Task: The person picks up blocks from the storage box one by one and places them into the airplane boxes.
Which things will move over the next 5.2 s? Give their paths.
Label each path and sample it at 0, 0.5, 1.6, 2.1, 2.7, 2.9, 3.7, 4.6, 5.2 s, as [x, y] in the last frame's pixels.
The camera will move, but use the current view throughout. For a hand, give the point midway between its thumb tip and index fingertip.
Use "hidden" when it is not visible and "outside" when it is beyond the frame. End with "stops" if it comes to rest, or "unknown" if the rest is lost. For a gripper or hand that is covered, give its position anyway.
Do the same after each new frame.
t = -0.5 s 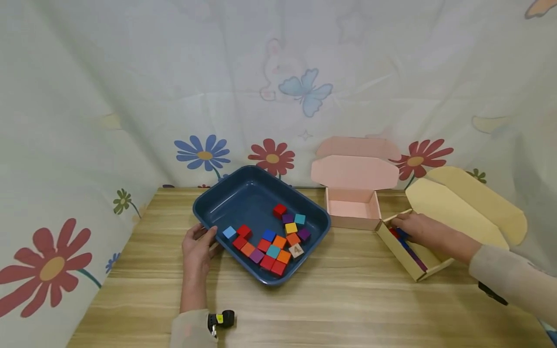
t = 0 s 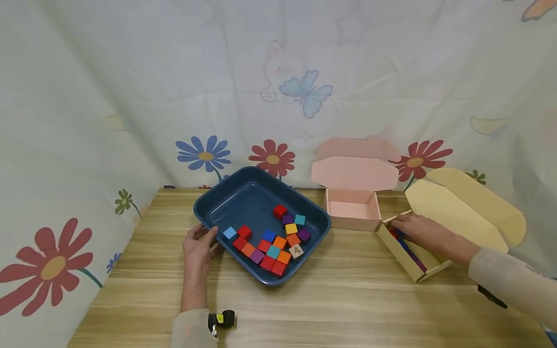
red block: [245, 232] [245, 232] [245, 232] [245, 232] [245, 232] [243, 232] [240, 231] [242, 227] [252, 215]
right hand: [388, 232] [363, 209] [260, 208] [242, 218] [238, 232] [238, 235] [236, 236] [235, 229] [244, 216]

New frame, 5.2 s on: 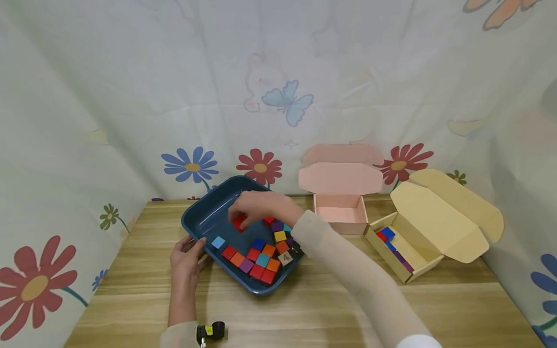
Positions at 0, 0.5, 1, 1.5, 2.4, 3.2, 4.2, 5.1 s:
red block: [239, 223] [267, 213] [305, 204] [355, 208] [397, 222] [396, 230] stops
right hand: [232, 225] [258, 217] [297, 209] [344, 211] [385, 225] [382, 232] [376, 220] [278, 226]

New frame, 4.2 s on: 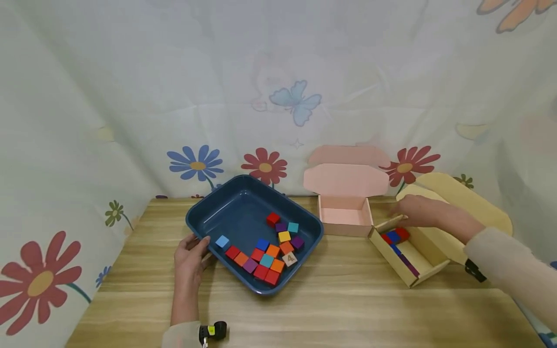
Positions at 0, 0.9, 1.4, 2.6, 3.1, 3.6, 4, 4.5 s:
right hand: [381, 223] [283, 226] [260, 226] [264, 225] [264, 224] [264, 223] [263, 220] [264, 213]

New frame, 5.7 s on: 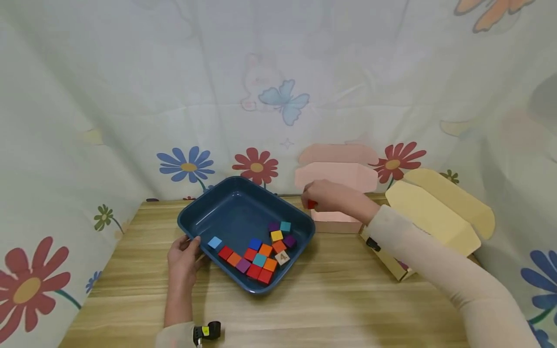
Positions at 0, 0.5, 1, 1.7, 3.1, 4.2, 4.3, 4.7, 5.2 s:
red block: [312, 204] [359, 213] [397, 236] [394, 241] stops
right hand: [305, 207] [350, 216] [386, 240] [381, 242] [308, 222] [225, 228] [222, 228] [210, 233] [206, 246]

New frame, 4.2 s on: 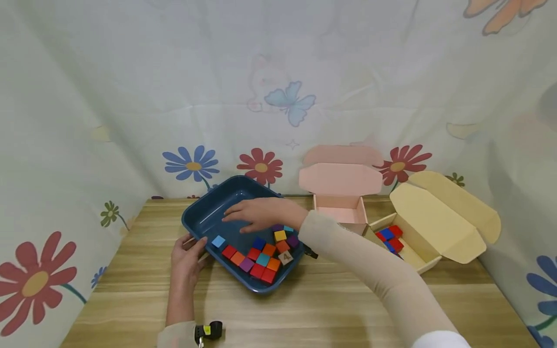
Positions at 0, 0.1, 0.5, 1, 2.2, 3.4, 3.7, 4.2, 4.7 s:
light blue block: [218, 243] [218, 243] [218, 243] [217, 241] [216, 239] [255, 217] [267, 217] [287, 216] [322, 213]
right hand: [228, 227] [226, 227] [214, 232] [210, 244] [209, 241] [244, 220] [255, 219] [275, 218] [309, 214]

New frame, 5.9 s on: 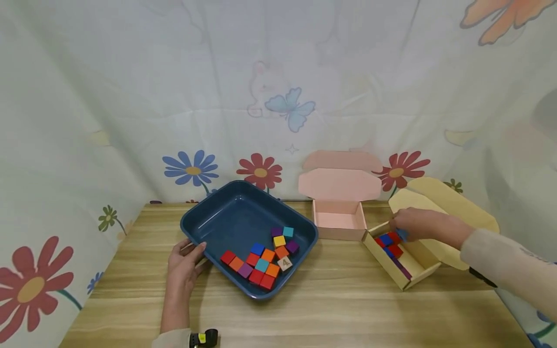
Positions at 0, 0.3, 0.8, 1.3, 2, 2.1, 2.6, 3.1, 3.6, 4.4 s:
light blue block: [402, 234] [405, 246] [405, 250] [404, 246] stops
right hand: [392, 237] [392, 243] [385, 245] [380, 240] [301, 221] [290, 223] [246, 235] [226, 251] [222, 259] [223, 262]

